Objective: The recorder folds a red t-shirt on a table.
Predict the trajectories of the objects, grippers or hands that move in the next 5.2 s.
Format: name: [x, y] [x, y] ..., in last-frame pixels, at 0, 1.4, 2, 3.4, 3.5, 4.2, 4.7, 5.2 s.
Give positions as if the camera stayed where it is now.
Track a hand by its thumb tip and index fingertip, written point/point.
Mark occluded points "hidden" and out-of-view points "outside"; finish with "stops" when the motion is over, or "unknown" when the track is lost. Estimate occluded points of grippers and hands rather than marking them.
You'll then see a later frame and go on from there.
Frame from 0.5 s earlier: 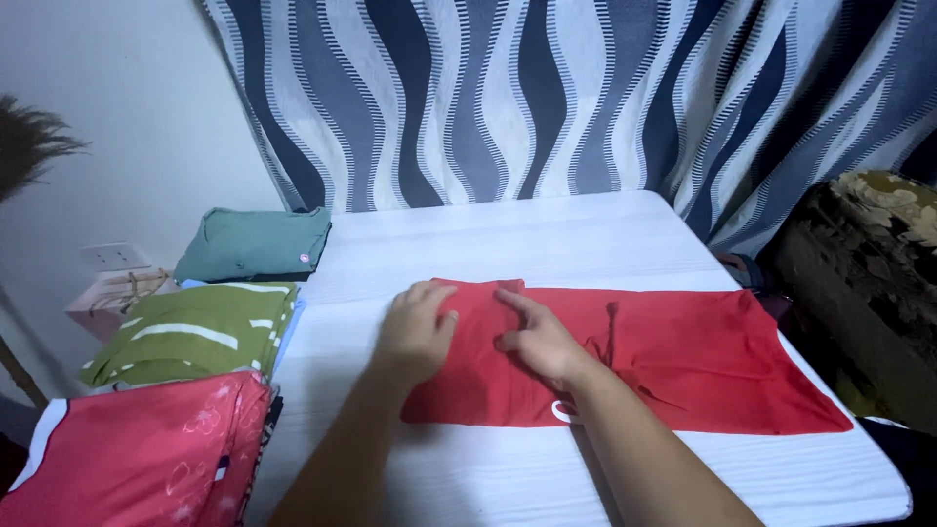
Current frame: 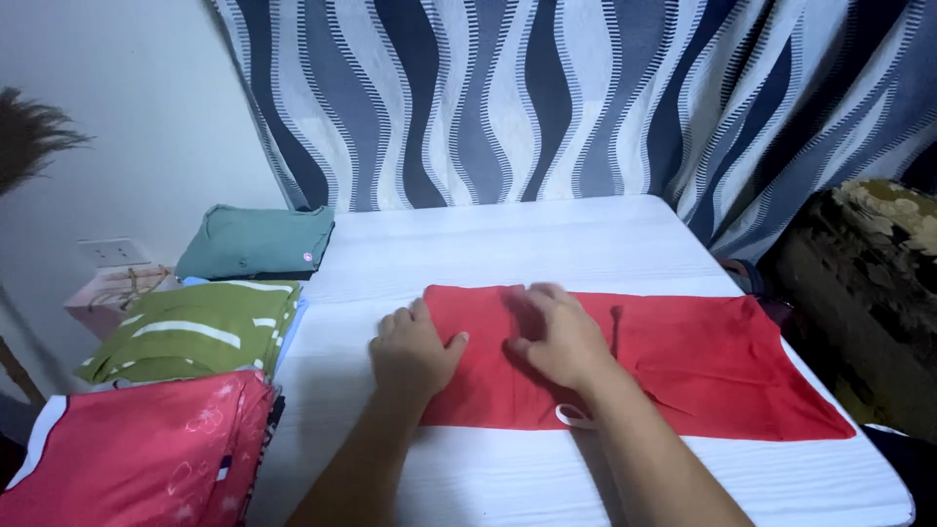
red t-shirt with white lettering: [622, 360] [596, 353] [593, 352] [492, 339] [494, 338] [554, 333] [481, 303] [480, 298]
left hand: [466, 337]/[423, 301] [548, 289]/[535, 249] [538, 336]/[519, 297] [411, 339]/[429, 289] [411, 334]/[429, 284] [547, 329]/[517, 283] [440, 304]/[431, 281] [409, 322]/[417, 316]
right hand: [510, 345]/[520, 289] [588, 267]/[551, 279] [565, 295]/[592, 252] [532, 277]/[540, 267] [580, 267]/[564, 271] [588, 274]/[589, 266] [568, 311]/[571, 294] [542, 316]/[531, 301]

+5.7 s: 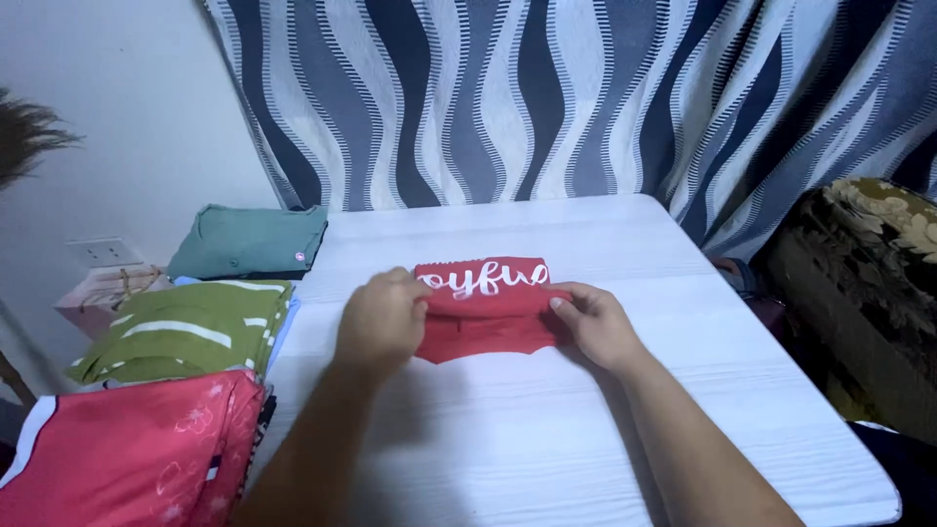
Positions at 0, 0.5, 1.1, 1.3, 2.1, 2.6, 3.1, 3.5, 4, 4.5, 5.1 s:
red t-shirt with white lettering: [483, 307] [488, 315] [495, 320] [494, 322] [485, 342] [486, 343] [486, 345] [459, 356] [170, 435] [137, 474] [164, 484]
left hand: [422, 305]/[426, 305] [455, 305]/[450, 299] [406, 340]/[428, 303] [421, 353]/[439, 326] [425, 310]/[409, 317] [450, 318]/[413, 284] [441, 336]/[417, 333] [407, 333]/[378, 311] [94, 373]/[67, 341] [87, 393]/[65, 380] [165, 382]/[138, 356]
right hand: [554, 303]/[540, 295] [507, 287]/[506, 272] [568, 329]/[535, 292] [569, 345]/[532, 302] [535, 297]/[554, 296] [527, 308]/[553, 272] [531, 332]/[551, 333] [504, 337]/[515, 320] [260, 368]/[247, 375] [187, 407]/[224, 343] [236, 414]/[253, 356]

